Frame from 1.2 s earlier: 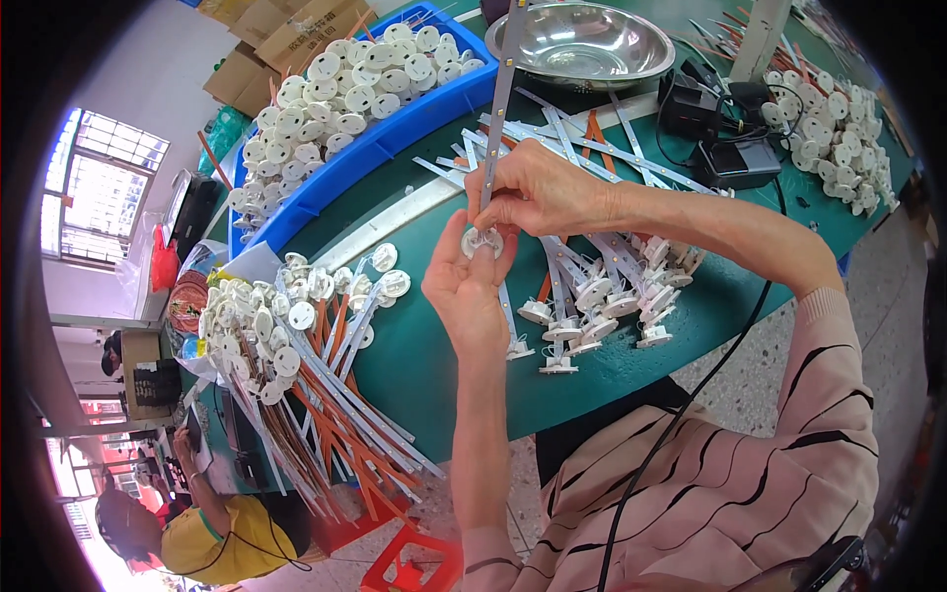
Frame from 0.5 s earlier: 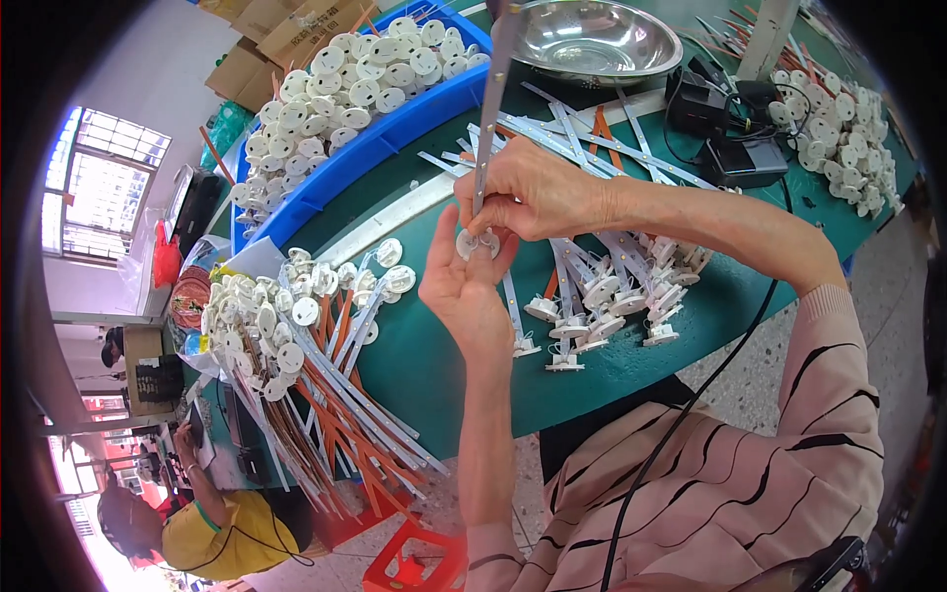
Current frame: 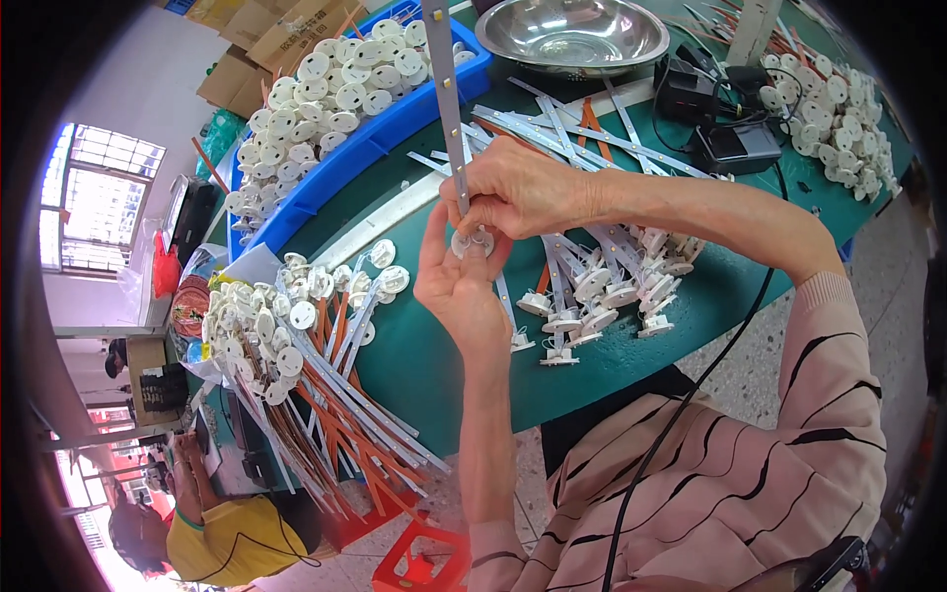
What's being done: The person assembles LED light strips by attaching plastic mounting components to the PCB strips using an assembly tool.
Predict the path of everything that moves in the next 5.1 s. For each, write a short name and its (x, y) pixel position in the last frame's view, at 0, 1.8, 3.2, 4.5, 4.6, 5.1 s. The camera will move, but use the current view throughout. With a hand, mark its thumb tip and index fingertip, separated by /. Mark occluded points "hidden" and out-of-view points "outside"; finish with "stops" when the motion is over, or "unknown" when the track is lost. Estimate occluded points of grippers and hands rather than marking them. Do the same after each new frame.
LED strip with white round cap: hidden hidden (363, 311) (295, 68) (309, 70) (478, 55)
left hand: (474, 234)/(446, 204) (439, 226)/(431, 213) (477, 220)/(465, 204) (441, 220)/(406, 191) (491, 212)/(447, 158) (503, 222)/(472, 177)
right hand: (471, 228)/(474, 223) (631, 213)/(627, 201) (404, 234)/(396, 237) (466, 129)/(471, 123) (482, 146)/(490, 139) (493, 164)/(486, 157)

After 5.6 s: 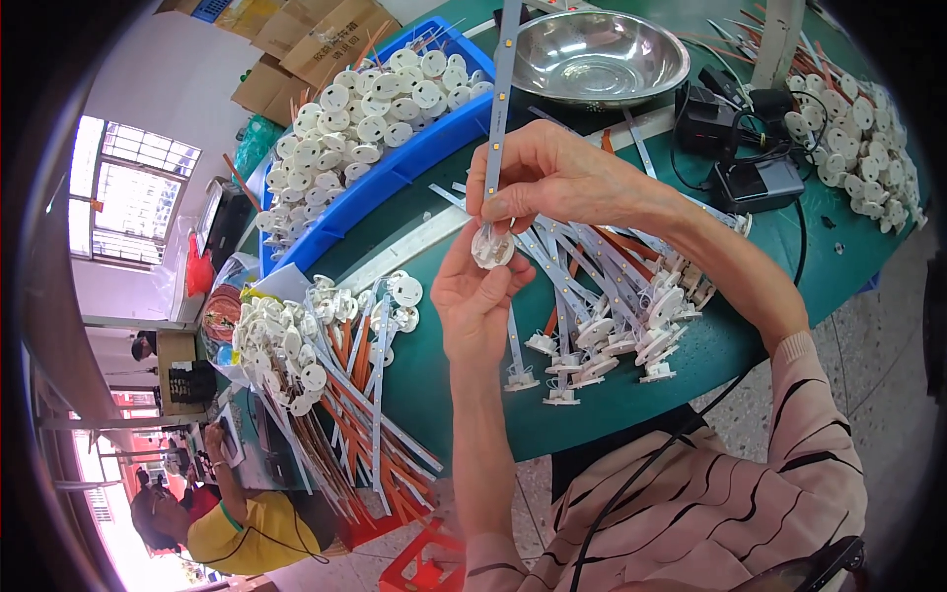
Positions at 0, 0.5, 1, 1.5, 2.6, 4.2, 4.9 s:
LED strip with white round cap: (502, 96) (499, 109) (489, 118) (491, 119) (489, 117) (419, 151) (382, 147)
left hand: (504, 274)/(480, 220) (488, 264)/(481, 218) (494, 258)/(482, 220) (501, 260)/(492, 226) (502, 257)/(489, 227) (476, 271)/(473, 245) (483, 268)/(486, 247)
right hand: (486, 214)/(483, 216) (488, 223)/(485, 227) (493, 238)/(491, 234) (500, 237)/(487, 233) (498, 236)/(487, 234) (473, 256)/(466, 254) (462, 255)/(465, 245)

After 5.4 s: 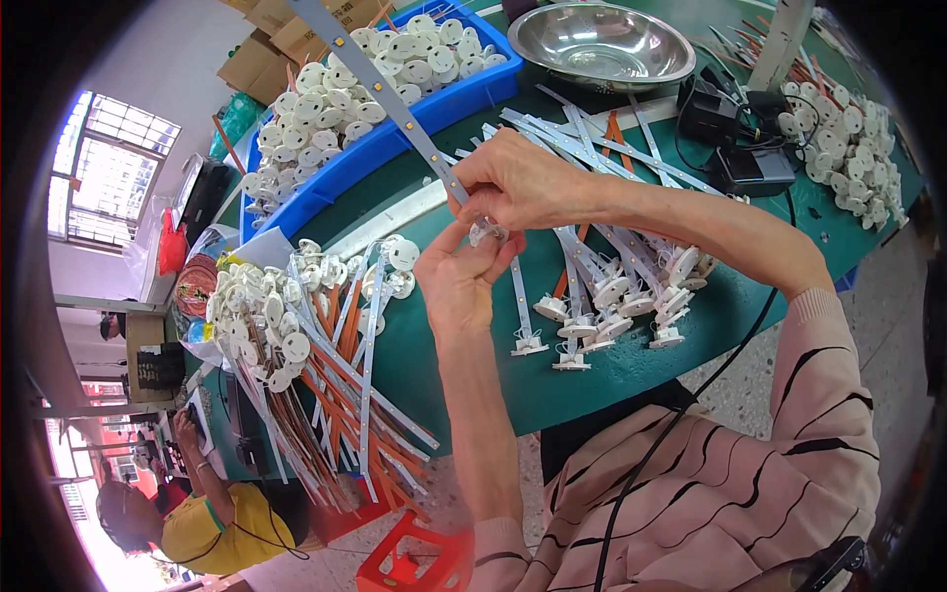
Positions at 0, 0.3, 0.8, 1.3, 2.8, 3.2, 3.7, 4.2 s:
LED strip with white round cap: (394, 104) (399, 107) (405, 111) (430, 83) hidden hidden hidden hidden
LED strip with white round cap: (368, 340) (368, 340) (368, 340) (368, 340) (368, 340) (374, 371) (340, 320) (431, 68)
left hand: (493, 236)/(487, 212) (496, 238)/(490, 212) (494, 237)/(488, 213) (498, 229)/(494, 206) (482, 218)/(467, 200) (483, 209)/(469, 200) (489, 212)/(477, 201) (487, 224)/(463, 190)
right hand: (479, 212)/(478, 211) (483, 217)/(482, 211) (482, 216)/(482, 212) (490, 202)/(489, 199) (576, 187)/(578, 162) (401, 267)/(380, 268) (392, 234)/(387, 235) (490, 154)/(490, 142)

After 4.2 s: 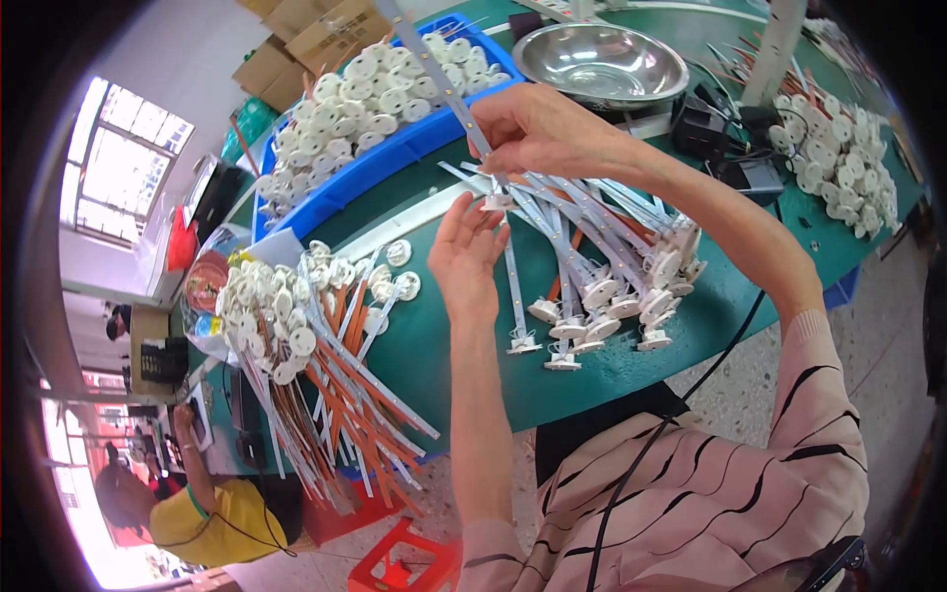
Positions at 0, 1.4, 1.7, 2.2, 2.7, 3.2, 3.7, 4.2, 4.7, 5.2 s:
LED strip with white round cap: (444, 86) (519, 83) (522, 81) (511, 79) (494, 76) (522, 81) (529, 94) (487, 106) (479, 107) (440, 107)
left hand: (491, 231)/(470, 199) (515, 231)/(507, 194) (512, 230)/(506, 195) (512, 224)/(504, 191) (509, 222)/(497, 194) (508, 223)/(497, 195) (507, 225)/(489, 197) (494, 227)/(477, 198) (486, 229)/(466, 201) (489, 229)/(477, 202)
right hand: (494, 165)/(494, 154) (527, 193)/(516, 179) (526, 194)/(518, 180) (511, 197)/(510, 180) (510, 203)/(501, 189) (514, 208)/(508, 198) (510, 211)/(508, 207) (496, 212)/(491, 209) (489, 216)/(489, 212) (478, 212)/(482, 204)

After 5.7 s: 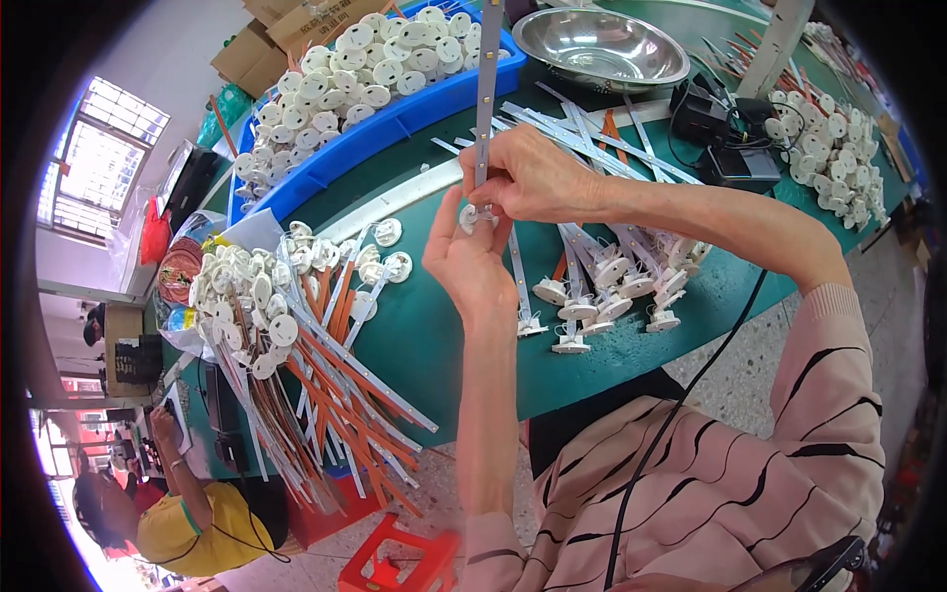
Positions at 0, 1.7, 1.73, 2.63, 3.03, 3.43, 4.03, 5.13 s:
LED strip with white round cap: (485, 86) (533, 248) stops
LED strip with white round cap: hidden hidden hidden hidden (353, 336) (359, 287) (407, 168) (516, 42)
left hand: (482, 214)/(460, 187) (495, 202)/(470, 181) (501, 202)/(476, 179) (485, 200)/(475, 183) (464, 208)/(470, 183) (484, 208)/(474, 189) (373, 299)/(363, 283) (515, 202)/(503, 167)
right hand: (488, 191)/(487, 193) (596, 211)/(618, 210) (586, 202)/(611, 201) (393, 285)/(377, 289) (390, 286)/(378, 285) (401, 215)/(396, 209) (463, 72)/(461, 63) (522, 143)/(522, 141)

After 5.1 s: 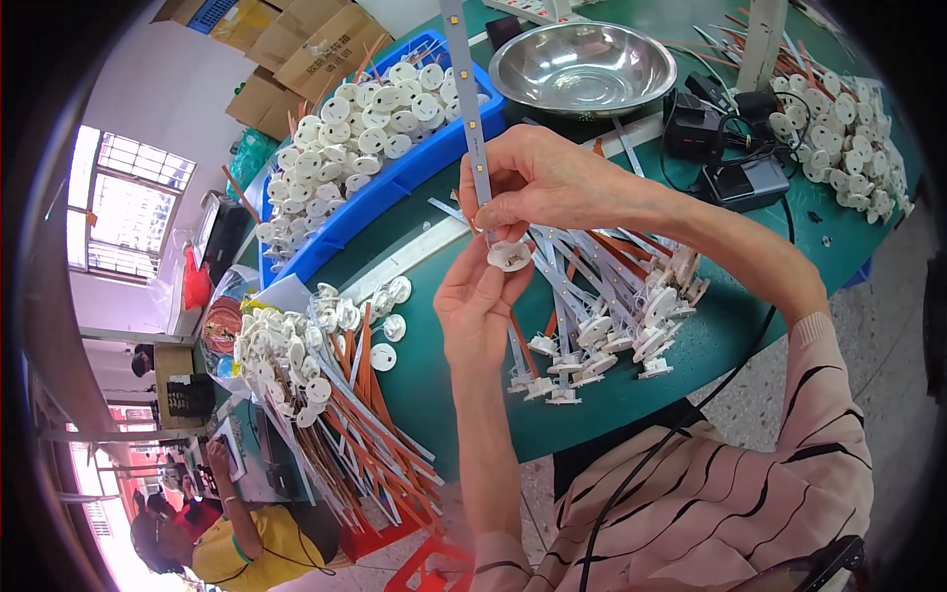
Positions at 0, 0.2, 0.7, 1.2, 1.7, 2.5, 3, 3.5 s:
LED strip with white round cap: (469, 107) (454, 111) (461, 125) (450, 134) (476, 135) (476, 142) (433, 155) (433, 148)
left hand: (497, 270)/(488, 230) (490, 272)/(493, 233) (490, 268)/(484, 233) (486, 266)/(484, 240) (482, 271)/(470, 246) (471, 279)/(453, 253) (461, 280)/(445, 254) (464, 273)/(448, 251)
right hand: (486, 222)/(486, 219) (477, 228)/(475, 223) (492, 249)/(491, 239) (493, 256)/(488, 247) (488, 252)/(482, 249) (478, 256)/(475, 254) (465, 260)/(461, 257) (458, 262)/(460, 253)

